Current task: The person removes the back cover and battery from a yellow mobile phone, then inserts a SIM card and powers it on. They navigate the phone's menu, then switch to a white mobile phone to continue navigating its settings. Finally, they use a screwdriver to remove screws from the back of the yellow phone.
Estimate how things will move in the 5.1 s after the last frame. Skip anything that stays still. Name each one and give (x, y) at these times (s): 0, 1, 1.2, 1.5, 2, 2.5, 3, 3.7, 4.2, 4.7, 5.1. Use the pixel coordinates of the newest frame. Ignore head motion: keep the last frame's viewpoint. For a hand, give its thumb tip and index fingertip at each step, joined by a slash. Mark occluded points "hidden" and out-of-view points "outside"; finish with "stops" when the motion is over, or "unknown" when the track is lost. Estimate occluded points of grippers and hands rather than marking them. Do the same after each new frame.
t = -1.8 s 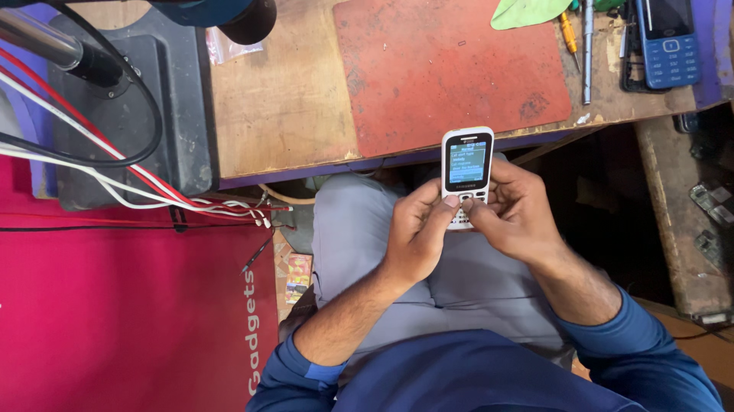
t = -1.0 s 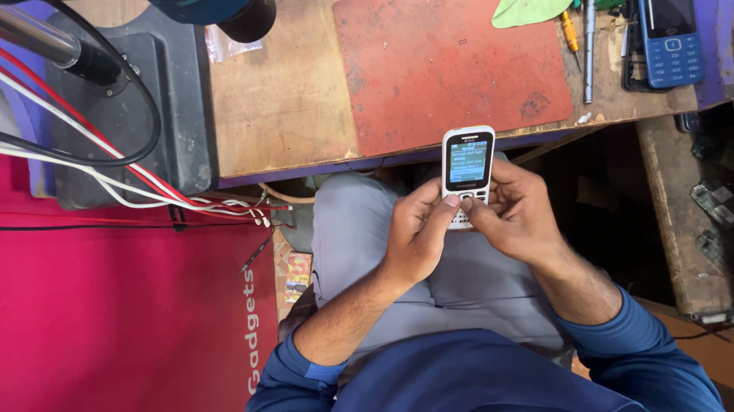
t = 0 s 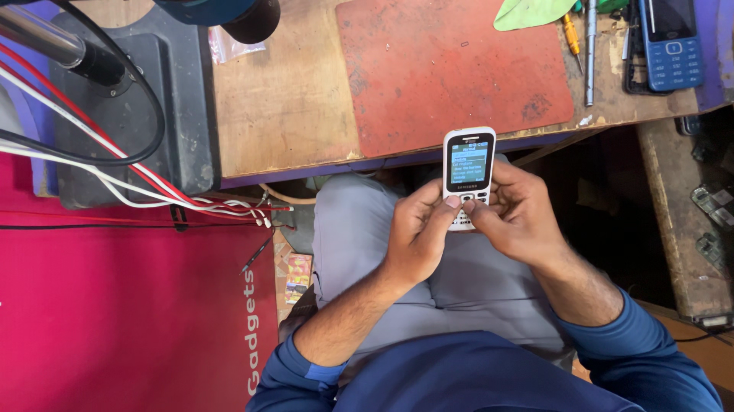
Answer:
white and yellow keypad phone: (468, 180) (468, 181) (469, 181) (467, 181) (469, 182) (475, 185) (506, 183) (448, 208) (445, 231) (509, 152) (527, 100)
left hand: (453, 200)/(471, 191) (455, 200)/(472, 190) (455, 201)/(472, 191) (453, 201)/(472, 192) (454, 202)/(473, 190) (457, 200)/(476, 180) (454, 218)/(473, 180) (408, 238)/(405, 206) (405, 239)/(381, 235) (492, 219)/(484, 182) (434, 92)/(437, 78)
right hand: (467, 204)/(457, 179) (466, 200)/(457, 181) (467, 200)/(458, 182) (468, 203)/(457, 181) (468, 199)/(458, 183) (486, 183)/(471, 165) (576, 166)/(539, 162) (636, 183)/(534, 144) (593, 178)/(509, 160) (500, 168)/(511, 126) (546, 107)/(533, 67)

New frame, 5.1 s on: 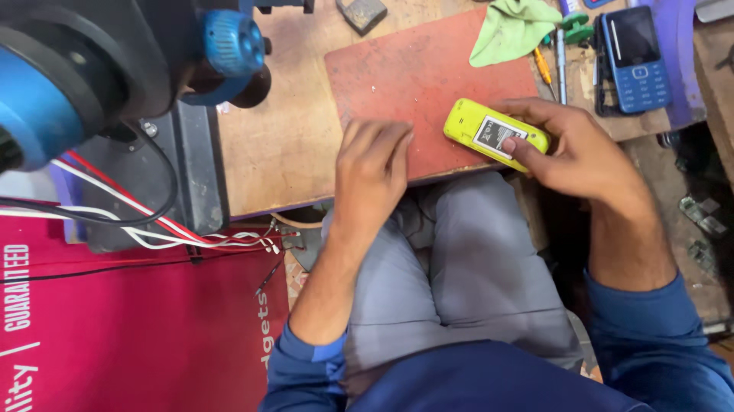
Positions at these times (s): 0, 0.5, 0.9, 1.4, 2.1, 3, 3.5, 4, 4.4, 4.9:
white and yellow keypad phone: (495, 135) (477, 105) (475, 105) (475, 105) (475, 105) (475, 105) (475, 105) (470, 106) (468, 102) (464, 98)
orange precision screwdriver: (542, 66) (542, 66) (540, 45) (537, 48) (479, 102) (463, 108) (461, 109) (449, 110) (453, 109) (456, 109)
left hand: (405, 140)/(407, 128) (415, 87)/(410, 85) (400, 82)/(401, 72) (409, 94)/(400, 74) (428, 123)/(398, 88) (423, 127)/(410, 91) (419, 125)/(410, 92) (439, 131)/(407, 75) (433, 125)/(405, 67) (434, 126)/(402, 66)
right hand: (509, 145)/(495, 109) (491, 110)/(481, 78) (530, 54)/(546, 34) (540, 55)/(555, 50) (456, 108)/(509, 65) (458, 109)/(476, 75) (455, 110)/(474, 79) (443, 116)/(465, 75) (428, 115)/(463, 68) (433, 111)/(467, 74)

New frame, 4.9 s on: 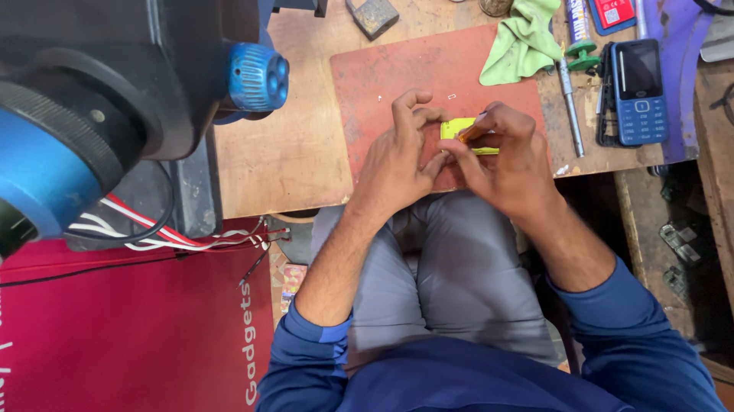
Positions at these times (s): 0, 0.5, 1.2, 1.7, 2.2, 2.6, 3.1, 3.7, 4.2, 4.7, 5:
orange precision screwdriver: (469, 132) (465, 132) (471, 134) (537, 107) (507, 127) (500, 131) (476, 118) (469, 110) (466, 104) (465, 108) (466, 112)
left hand: (448, 156)/(423, 95) (409, 136)/(396, 95) (386, 92)/(380, 92) (440, 135)/(435, 114) (450, 145)/(433, 119) (450, 143)/(431, 121) (446, 140)/(435, 112) (429, 143)/(432, 116) (456, 160)/(429, 102) stops
right hand: (450, 143)/(490, 115) (452, 146)/(487, 115) (456, 147)/(497, 118) (504, 118)/(579, 99) (481, 139)/(548, 121) (480, 143)/(537, 123) (472, 130)/(504, 106) (470, 121)/(493, 95) (443, 119)/(490, 78) (441, 124)/(484, 83) (444, 128)/(481, 87)

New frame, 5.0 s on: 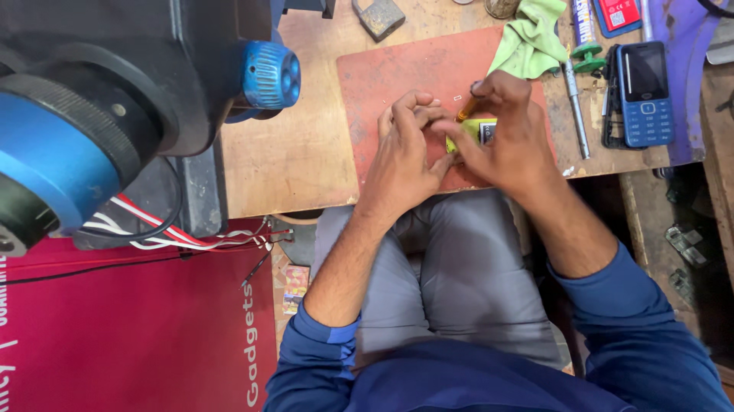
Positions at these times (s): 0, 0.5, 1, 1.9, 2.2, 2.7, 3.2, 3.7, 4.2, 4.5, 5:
orange precision screwdriver: (468, 109) (496, 113) (470, 133) (454, 139) (455, 136) (460, 131) (556, 112) (501, 158) (537, 153) (525, 157) (502, 154)
left hand: (458, 158)/(426, 98) (444, 153)/(425, 97) (444, 154)/(426, 104) (441, 149)/(436, 105) (437, 147)/(431, 102) (440, 149)/(426, 100) (380, 117)/(380, 96) (386, 98)/(378, 93) (457, 151)/(448, 119) stops
right hand: (446, 125)/(483, 83) (479, 129)/(517, 90) (462, 143)/(482, 99) (457, 145)/(455, 117) (453, 146)/(452, 117) (456, 139)/(466, 104) (540, 121)/(624, 75) (492, 165)/(531, 151) (517, 155)/(579, 149) (505, 160)/(571, 159) (491, 163)/(540, 150)

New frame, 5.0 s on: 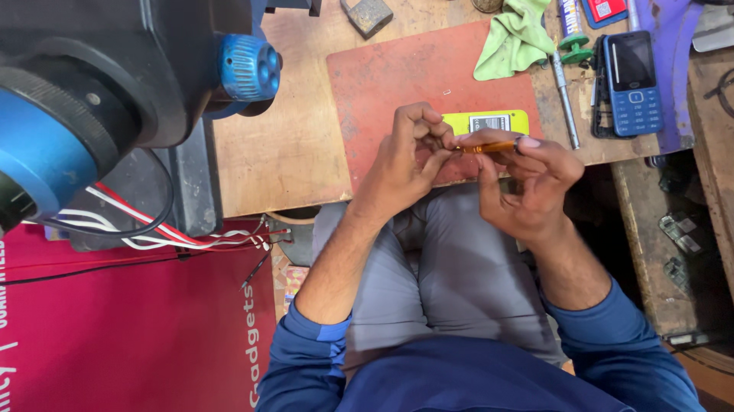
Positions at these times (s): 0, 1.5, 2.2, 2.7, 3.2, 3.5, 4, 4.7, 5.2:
orange precision screwdriver: (487, 148) (488, 119) (470, 128) (483, 130) (476, 130) (480, 129) (489, 131) (466, 135) (466, 134)
left hand: (447, 150)/(432, 116) (445, 149)/(434, 98) (438, 151)/(431, 99) (441, 150)/(431, 99) (440, 151)/(430, 99) (441, 152)/(430, 101) (435, 152)/(427, 97) stops
right hand: (478, 157)/(522, 142) (466, 132)/(510, 102) (466, 145)/(496, 119) (463, 146)/(506, 114) (464, 143)/(499, 119) (472, 140)/(502, 118) (470, 139)/(514, 116) (460, 150)/(488, 130) (450, 142)/(483, 119)

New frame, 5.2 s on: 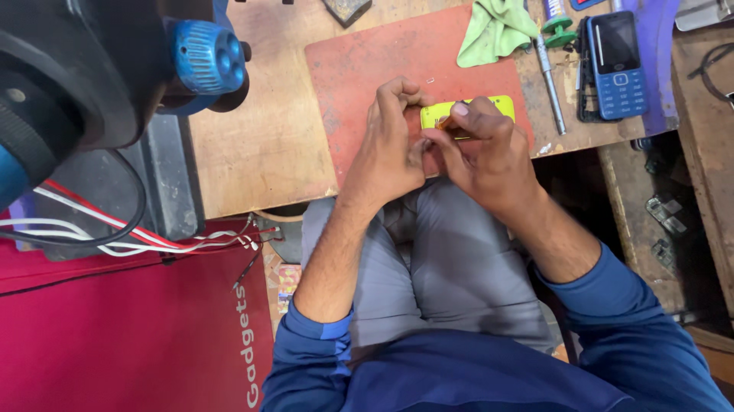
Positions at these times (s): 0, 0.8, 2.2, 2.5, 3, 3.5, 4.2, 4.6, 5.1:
white and yellow keypad phone: (468, 118) (443, 115) (437, 160) (436, 159) (439, 160) (441, 161) stops
orange precision screwdriver: (450, 121) (531, 50) stops
left hand: (429, 143)/(413, 83) (416, 120)/(409, 94) (428, 183)/(419, 130) (427, 183)/(418, 128) (426, 183)/(420, 131) (427, 185)/(424, 135) (429, 182)/(426, 138) stops
right hand: (434, 131)/(466, 105) (452, 134)/(455, 113) (453, 176)/(434, 161) (454, 178)/(435, 161) (450, 180)/(435, 165) (442, 184)/(431, 158) (442, 185)/(432, 166) stops

